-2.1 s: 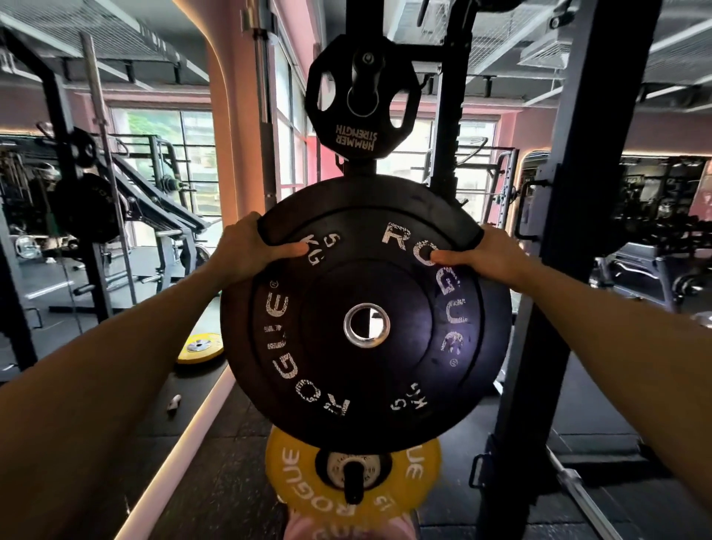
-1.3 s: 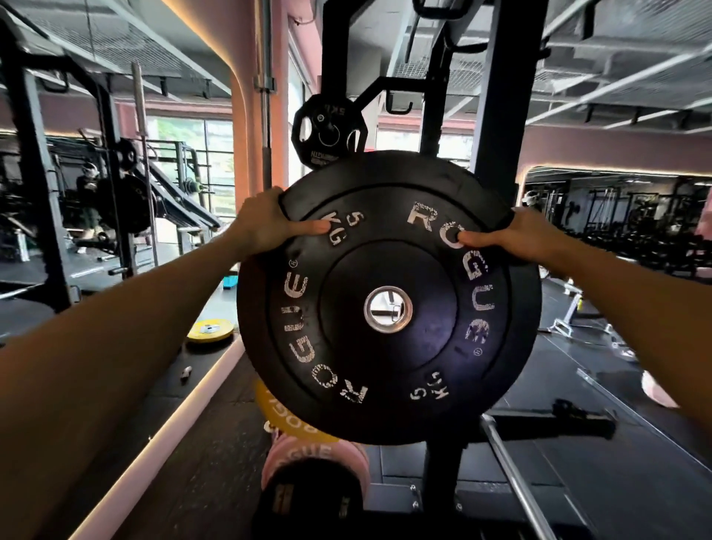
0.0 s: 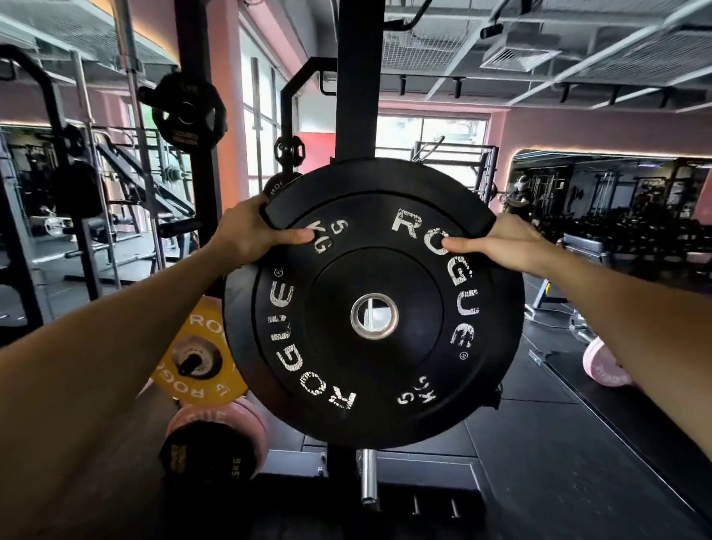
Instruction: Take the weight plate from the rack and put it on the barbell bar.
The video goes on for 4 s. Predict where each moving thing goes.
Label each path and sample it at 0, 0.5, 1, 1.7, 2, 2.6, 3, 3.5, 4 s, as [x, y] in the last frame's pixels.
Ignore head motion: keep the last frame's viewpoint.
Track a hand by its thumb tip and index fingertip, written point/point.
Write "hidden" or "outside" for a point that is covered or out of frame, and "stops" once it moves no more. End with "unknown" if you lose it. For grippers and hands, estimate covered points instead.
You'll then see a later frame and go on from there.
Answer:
black Rogue 5 kg weight plate: [374, 316] [386, 397] [379, 467] [371, 497] [370, 503] [370, 495] [370, 464] [371, 425] [370, 405]
left hand: [313, 233]/[289, 212] [343, 345]/[321, 325] [344, 427]/[329, 409] [340, 465]/[324, 440] [339, 468]/[323, 447] [336, 467]/[322, 447] [339, 440]/[325, 422] [345, 402]/[332, 387] [347, 384]/[336, 372]
right hand: [442, 241]/[452, 240] [436, 358]/[443, 347] [420, 433]/[428, 419] [405, 470]/[415, 461] [405, 474]/[412, 461] [405, 470]/[422, 448] [400, 441]/[415, 422] [398, 406]/[411, 392] [397, 388]/[409, 378]

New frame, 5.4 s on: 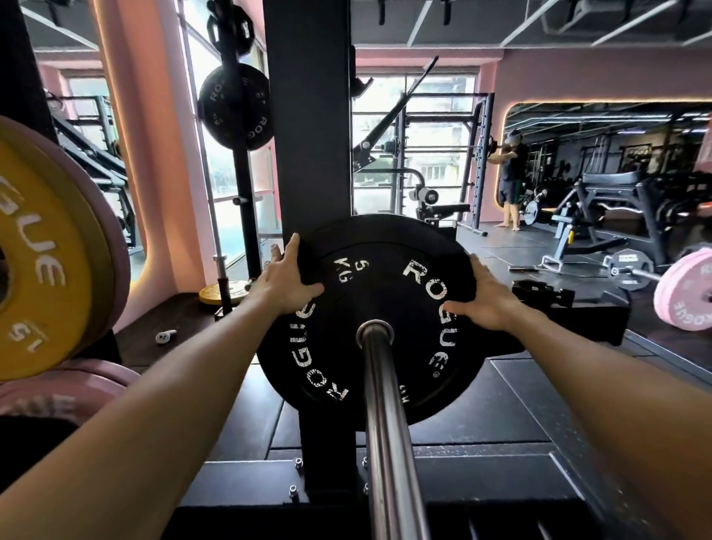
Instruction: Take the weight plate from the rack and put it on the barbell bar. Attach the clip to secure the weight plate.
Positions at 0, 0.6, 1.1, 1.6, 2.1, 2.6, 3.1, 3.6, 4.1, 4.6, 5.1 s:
black barbell collar clip: [537, 294] [537, 294] [537, 294] [537, 294] [537, 294] [537, 294] [542, 291] [559, 296] [536, 338] [447, 524] outside
left hand: [320, 288]/[295, 231] [314, 327]/[300, 296] [316, 426]/[291, 364] [300, 512]/[278, 437] [399, 389]/[373, 342] [516, 255]/[494, 236] [540, 301]/[532, 284] [536, 306]/[543, 299] [498, 352]/[507, 336] [376, 498]/[389, 513] outside
right hand: [445, 306]/[474, 253] [446, 318]/[468, 280] [494, 401]/[506, 336] [507, 483]/[517, 414] [549, 386]/[563, 342] [592, 288]/[610, 269] [572, 292]/[577, 287] [590, 296]/[588, 295] [582, 339]/[576, 334] [544, 484]/[530, 471] outside

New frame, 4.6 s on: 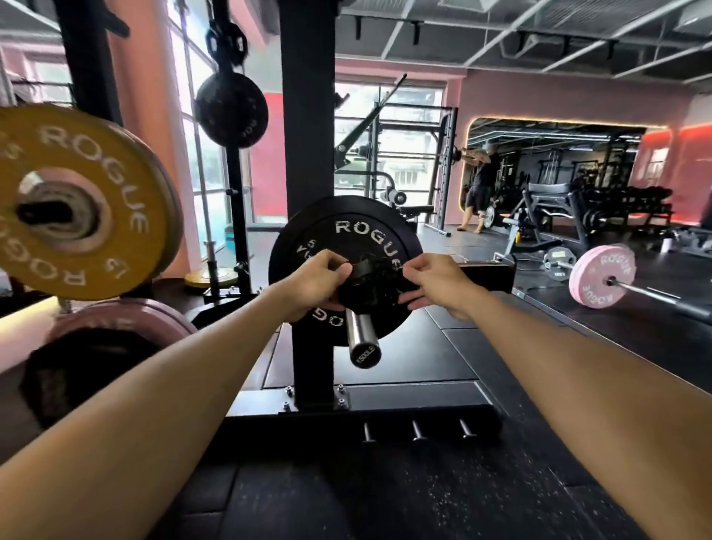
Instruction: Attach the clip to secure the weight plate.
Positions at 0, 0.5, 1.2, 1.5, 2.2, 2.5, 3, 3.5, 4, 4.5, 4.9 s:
black barbell collar clip: [373, 283] [357, 347] [365, 346] [361, 315] [351, 277] stops
left hand: [349, 265]/[353, 271] [339, 319]/[345, 341] [345, 321]/[351, 339] [343, 303]/[347, 318] [337, 270]/[339, 279] [337, 266]/[340, 276] [339, 268]/[346, 277] [339, 268]/[345, 275] [349, 254]/[353, 271] [354, 253]/[354, 269] [350, 259]/[349, 274]
right hand: [404, 269]/[402, 270] [394, 325]/[392, 325] [395, 330]/[394, 333] [386, 308]/[385, 317] [372, 274]/[371, 281] [371, 270]/[369, 277] [362, 254]/[363, 267] [348, 253]/[348, 264] [364, 280]/[365, 284] [360, 288]/[363, 284] [360, 285]/[363, 284]

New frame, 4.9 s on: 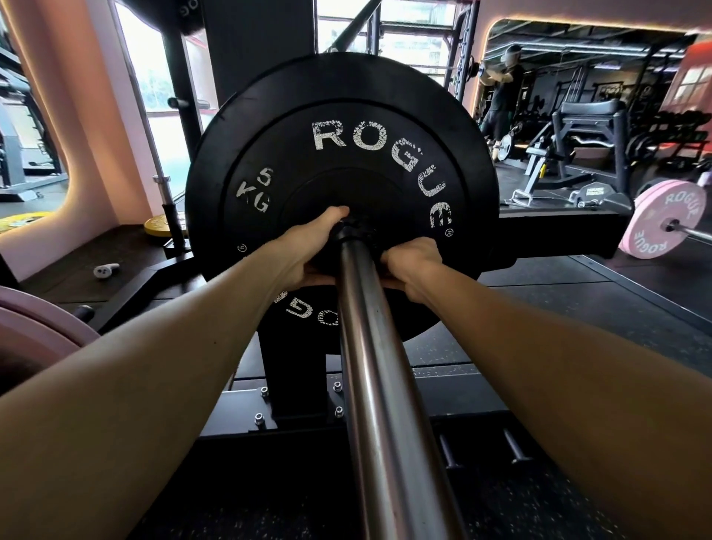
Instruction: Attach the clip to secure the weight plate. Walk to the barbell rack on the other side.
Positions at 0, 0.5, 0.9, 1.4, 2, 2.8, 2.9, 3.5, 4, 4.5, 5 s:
left hand: [353, 209]/[351, 238] [340, 214]/[339, 208] [413, 227]/[378, 229] unknown
right hand: [372, 260]/[376, 255] [395, 233]/[385, 234] [468, 228]/[460, 238] unknown

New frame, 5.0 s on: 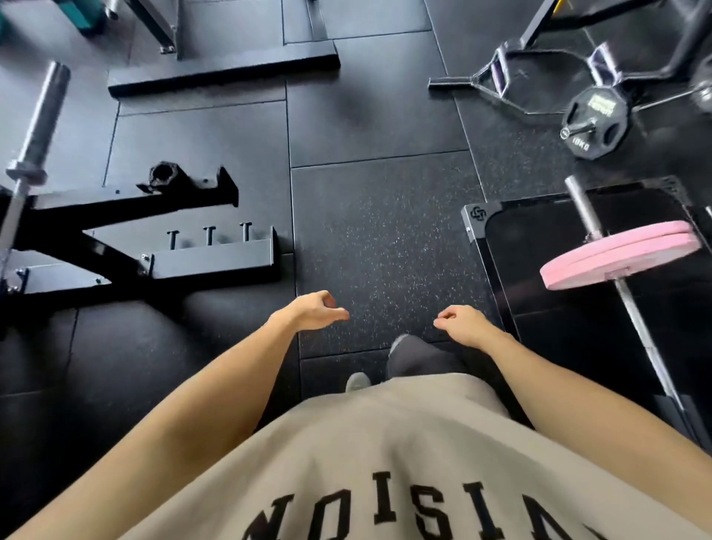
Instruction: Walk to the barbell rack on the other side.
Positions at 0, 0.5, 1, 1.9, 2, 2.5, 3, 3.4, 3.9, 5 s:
left hand: [349, 308]/[335, 305] [345, 161]/[331, 169] [321, 80]/[310, 92] outside outside outside outside outside outside/[36, 8] outside
right hand: [432, 319]/[435, 319] [418, 164]/[420, 168] [382, 78]/[384, 83] outside outside outside outside outside outside outside

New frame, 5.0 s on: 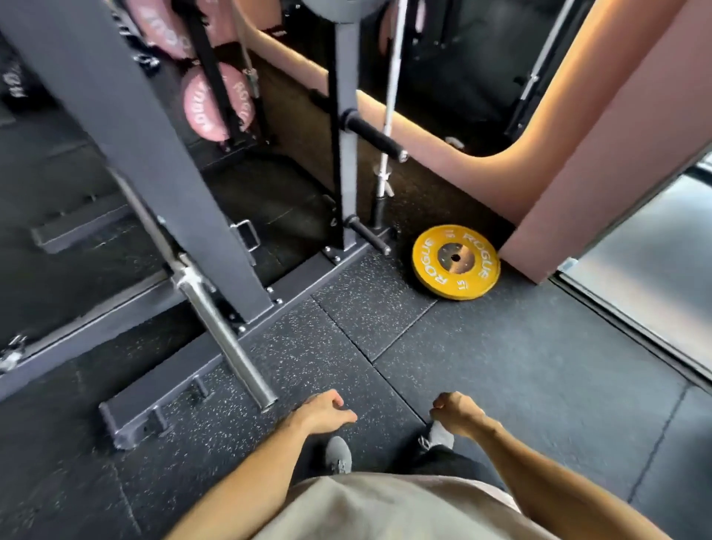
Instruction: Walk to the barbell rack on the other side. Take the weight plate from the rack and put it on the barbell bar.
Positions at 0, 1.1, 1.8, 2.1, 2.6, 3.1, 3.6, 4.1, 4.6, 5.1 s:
black Rogue 5 kg weight plate: [345, 6] [345, 6] [345, 6] [345, 6] outside outside outside outside outside outside
left hand: [363, 413]/[347, 403] [472, 257]/[455, 258] [392, 44]/[368, 48] outside outside outside outside outside outside unknown
right hand: [440, 411]/[438, 417] [528, 269]/[523, 274] [443, 58]/[438, 59] outside outside outside outside outside outside outside

